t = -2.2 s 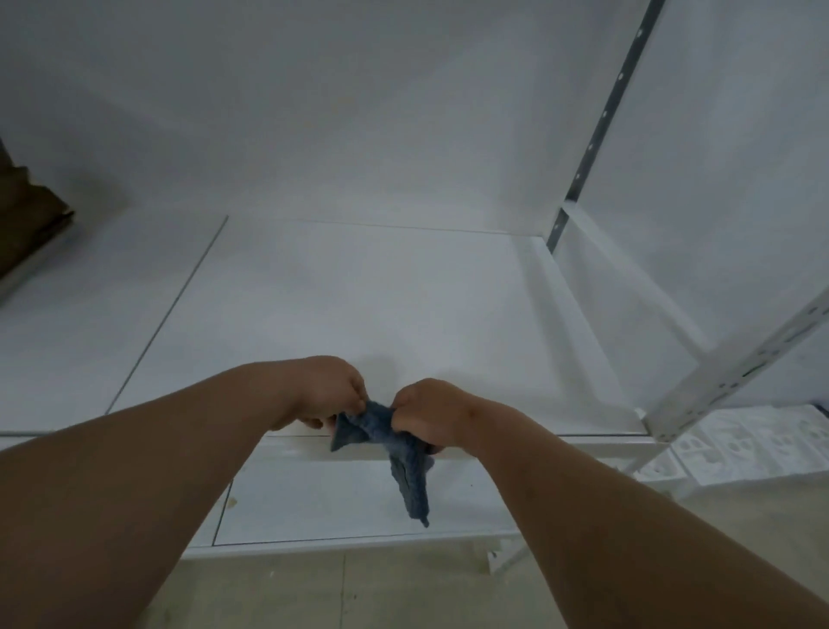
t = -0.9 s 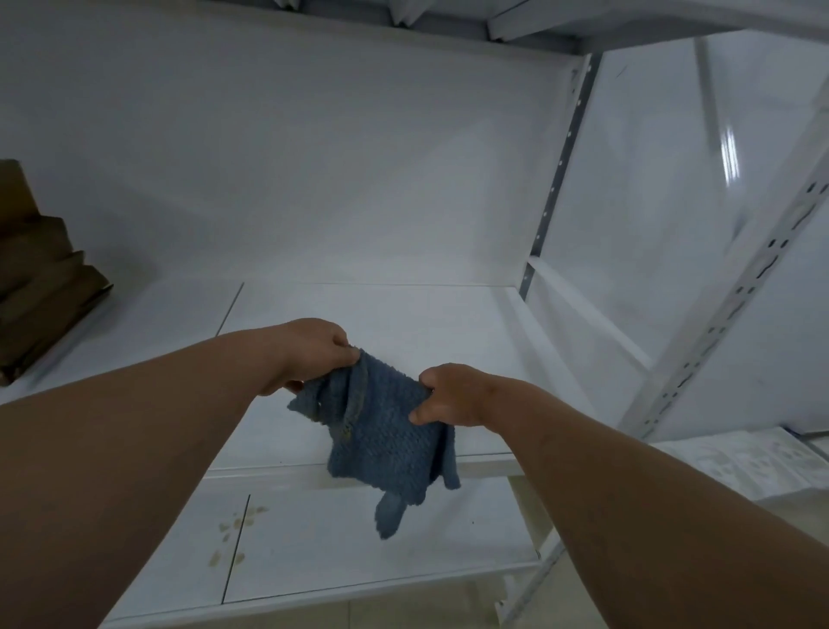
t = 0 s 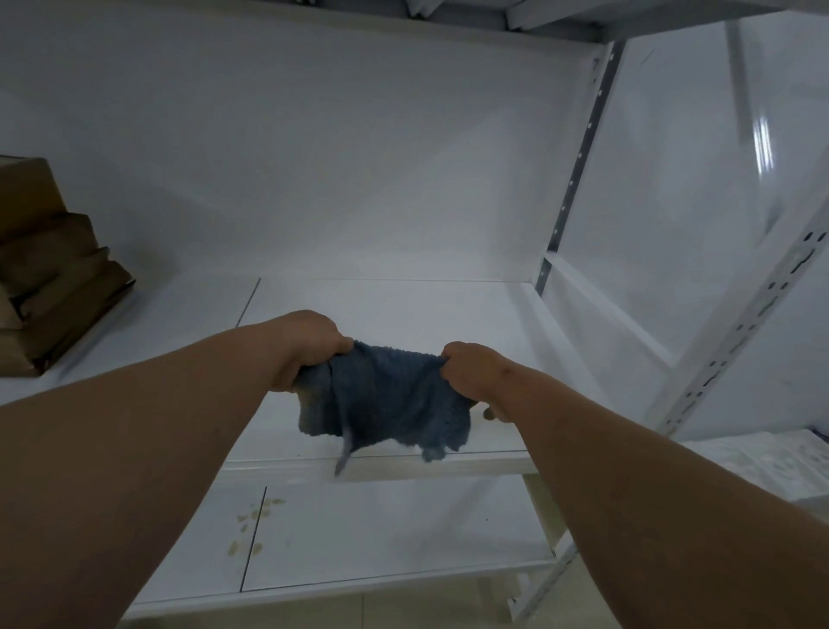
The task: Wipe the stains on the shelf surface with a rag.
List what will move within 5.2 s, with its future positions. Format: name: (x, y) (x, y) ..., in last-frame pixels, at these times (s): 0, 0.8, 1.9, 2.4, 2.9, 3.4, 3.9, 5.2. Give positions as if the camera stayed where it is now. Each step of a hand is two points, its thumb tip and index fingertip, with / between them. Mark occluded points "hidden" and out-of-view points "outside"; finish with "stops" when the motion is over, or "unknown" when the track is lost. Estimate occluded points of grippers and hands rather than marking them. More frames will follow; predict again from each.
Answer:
blue rag: (385, 397) (416, 390) (387, 424) (442, 420) (569, 419) (565, 431) (418, 433) (276, 434)
left hand: (354, 347)/(342, 362) (393, 351)/(397, 317) (372, 420)/(374, 394) (432, 425)/(435, 387) (568, 430)/(563, 390) (565, 449)/(564, 409) (409, 460)/(415, 415) (264, 435)/(265, 404)
right hand: (451, 366)/(445, 370) (428, 364)/(402, 349) (388, 440)/(392, 394) (450, 434)/(446, 393) (583, 439)/(573, 399) (571, 458)/(564, 414) (432, 465)/(422, 413) (284, 440)/(287, 402)

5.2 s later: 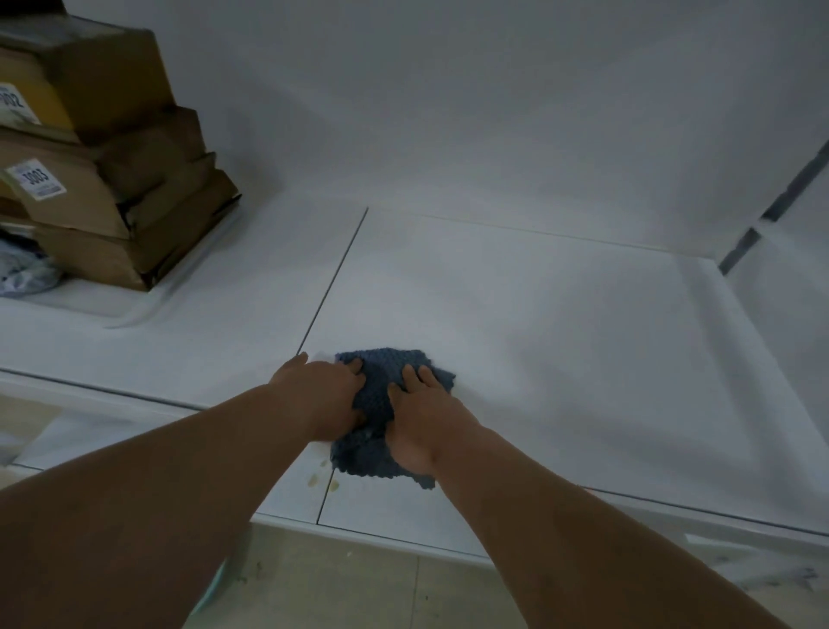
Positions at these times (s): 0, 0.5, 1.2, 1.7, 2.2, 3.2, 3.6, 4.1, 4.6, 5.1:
blue rag: (378, 410) (389, 331) (318, 334) (336, 405) (291, 393) (67, 388) (100, 394) (64, 371) outside outside
left hand: (366, 411)/(368, 369) (370, 334)/(382, 299) (305, 336)/(310, 303) (320, 411)/(329, 369) (274, 401)/(291, 370) (67, 361)/(32, 360) (77, 349)/(94, 345) (63, 304)/(45, 307) outside/(24, 244) outside/(34, 196)
right hand: (387, 421)/(393, 371) (392, 337)/(409, 296) (324, 349)/(330, 304) (344, 424)/(347, 374) (288, 409)/(299, 365) (82, 354)/(105, 368) (129, 360)/(146, 354) (67, 340)/(93, 321) outside/(64, 306) outside/(13, 270)

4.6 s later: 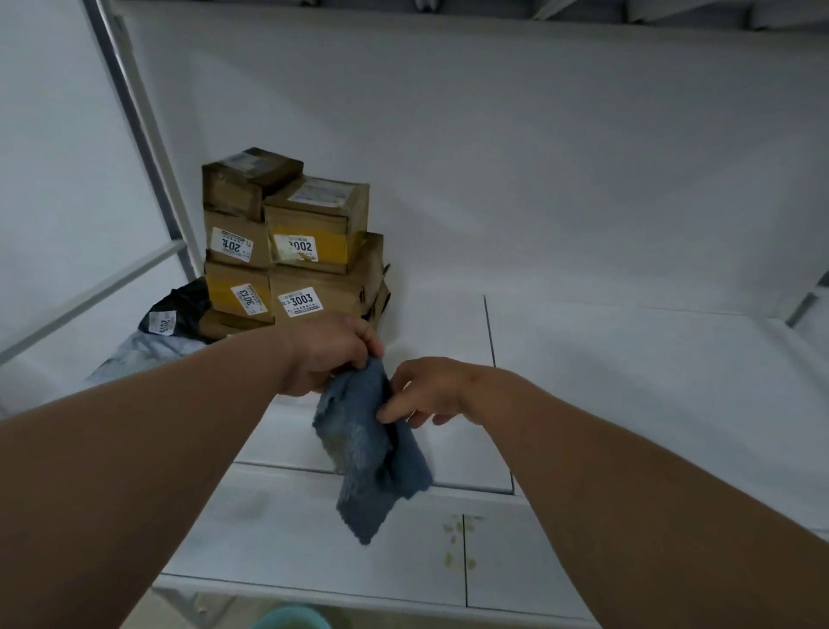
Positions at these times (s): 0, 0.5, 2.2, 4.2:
blue rag: (367, 445) (341, 400) (461, 297) (429, 432)
left hand: (358, 365)/(383, 359) (360, 335)/(371, 321) (377, 229)/(387, 240) (364, 401)/(367, 410)
right hand: (381, 419)/(388, 405) (357, 393)/(367, 380) (579, 270)/(558, 268) (480, 395)/(481, 396)

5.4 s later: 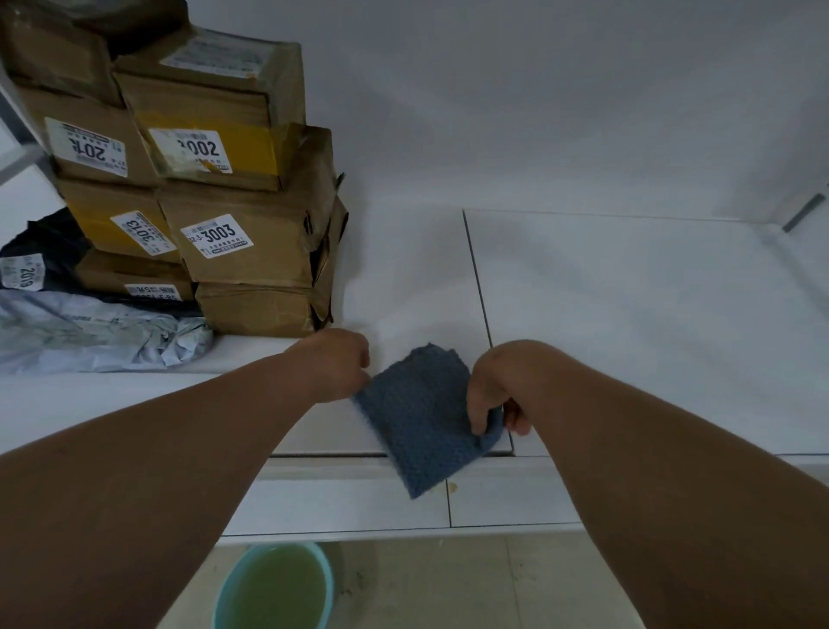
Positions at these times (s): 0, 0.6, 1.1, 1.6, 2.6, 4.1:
blue rag: (425, 415) (429, 424) (415, 308) (412, 393) (318, 367) (249, 351)
left hand: (371, 374)/(367, 368) (374, 417)/(364, 418) (369, 318)/(373, 302) (373, 386)/(378, 362) (269, 364)/(271, 354) (198, 326)/(205, 326)
right hand: (477, 426)/(491, 404) (441, 378)/(452, 372) (462, 325)/(456, 304) (449, 401)/(458, 392) (365, 358)/(374, 334) (297, 350)/(295, 349)

